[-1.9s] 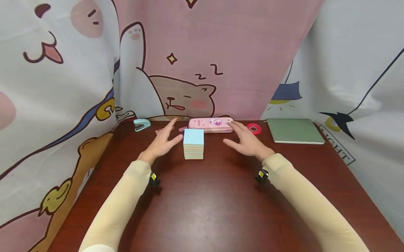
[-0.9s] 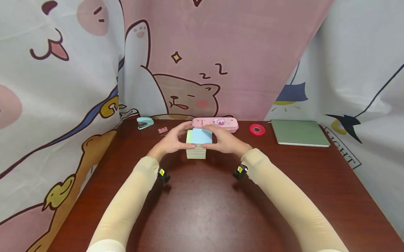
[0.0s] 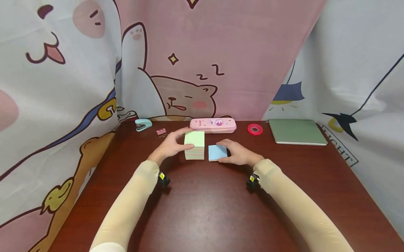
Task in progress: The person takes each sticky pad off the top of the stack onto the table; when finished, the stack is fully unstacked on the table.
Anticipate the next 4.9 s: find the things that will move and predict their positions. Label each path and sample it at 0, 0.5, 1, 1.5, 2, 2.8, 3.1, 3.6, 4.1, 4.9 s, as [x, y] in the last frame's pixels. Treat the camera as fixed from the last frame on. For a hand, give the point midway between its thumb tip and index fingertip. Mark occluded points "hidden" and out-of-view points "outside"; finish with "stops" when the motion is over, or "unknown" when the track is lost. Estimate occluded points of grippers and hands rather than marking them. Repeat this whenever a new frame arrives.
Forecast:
green sticky note pad: [194, 139] [194, 139] [194, 139] [194, 139] [194, 138] [206, 139] [223, 142] [234, 152] stops
right hand: [222, 152] [219, 152] [218, 152] [209, 140] [198, 140] [210, 140] [228, 142] [239, 151] stops

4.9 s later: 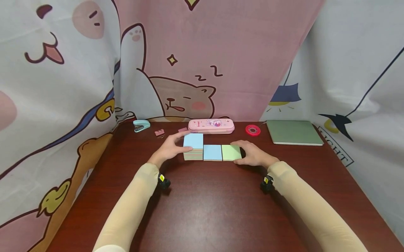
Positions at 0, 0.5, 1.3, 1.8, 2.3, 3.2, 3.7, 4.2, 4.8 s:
blue sticky note pad: [193, 141] [193, 141] [193, 141] [209, 141] [236, 145] [251, 152] stops
right hand: [237, 153] [222, 142] [196, 141] [211, 142] [241, 145] [256, 152] [255, 152] [255, 152] [221, 143]

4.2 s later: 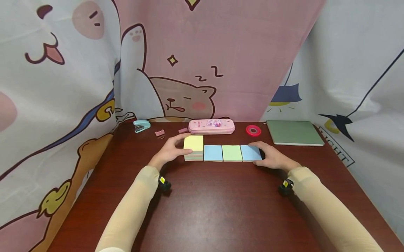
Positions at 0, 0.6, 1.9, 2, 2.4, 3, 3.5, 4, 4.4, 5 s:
yellow sticky note pad: [194, 143] [194, 143] [245, 146] [253, 147] [270, 150] [270, 154] stops
right hand: [256, 153] [222, 143] [251, 147] [259, 148] [277, 151] [277, 153] [277, 153] [278, 146] [244, 140] [199, 145]

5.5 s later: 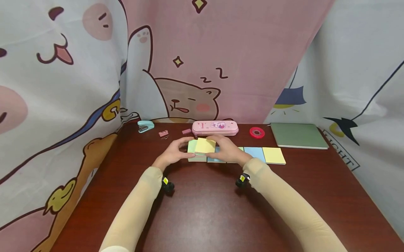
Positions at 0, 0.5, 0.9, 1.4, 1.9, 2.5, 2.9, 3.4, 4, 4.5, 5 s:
yellow sticky note pad: [205, 146] [218, 156] [214, 164] [206, 177] [200, 175] [197, 173] stops
green sticky note pad: [192, 147] [192, 147] [192, 147] [192, 147] [192, 147] [192, 147] [192, 147] [192, 147] [197, 147] [206, 147] [223, 165]
right hand: [210, 147] [223, 157] [220, 167] [211, 179] [210, 177] [207, 176] [208, 175] [210, 150] [203, 147] [212, 148] [230, 167]

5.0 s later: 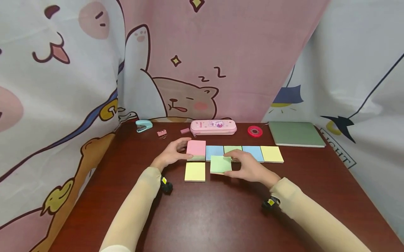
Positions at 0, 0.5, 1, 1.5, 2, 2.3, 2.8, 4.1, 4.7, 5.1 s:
green sticky note pad: [221, 165] [220, 174] [217, 172] stops
pink sticky note pad: [196, 148] [196, 148] [196, 148] [196, 148] [196, 148] [196, 147] [197, 147] [241, 174] stops
right hand: [228, 166] [227, 176] [224, 175] [224, 173] [209, 150] [199, 148] [200, 148] [245, 177] stops

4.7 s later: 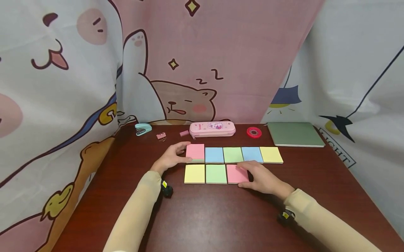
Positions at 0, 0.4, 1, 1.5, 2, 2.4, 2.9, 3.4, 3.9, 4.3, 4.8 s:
pink sticky note pad: [195, 151] [195, 151] [195, 151] [195, 151] [195, 152] [204, 151] [240, 163] [260, 173] stops
right hand: [242, 177] [242, 177] [235, 161] [205, 150] [200, 152] [210, 152] [245, 165] [266, 178] [265, 179] [265, 179] [256, 165]

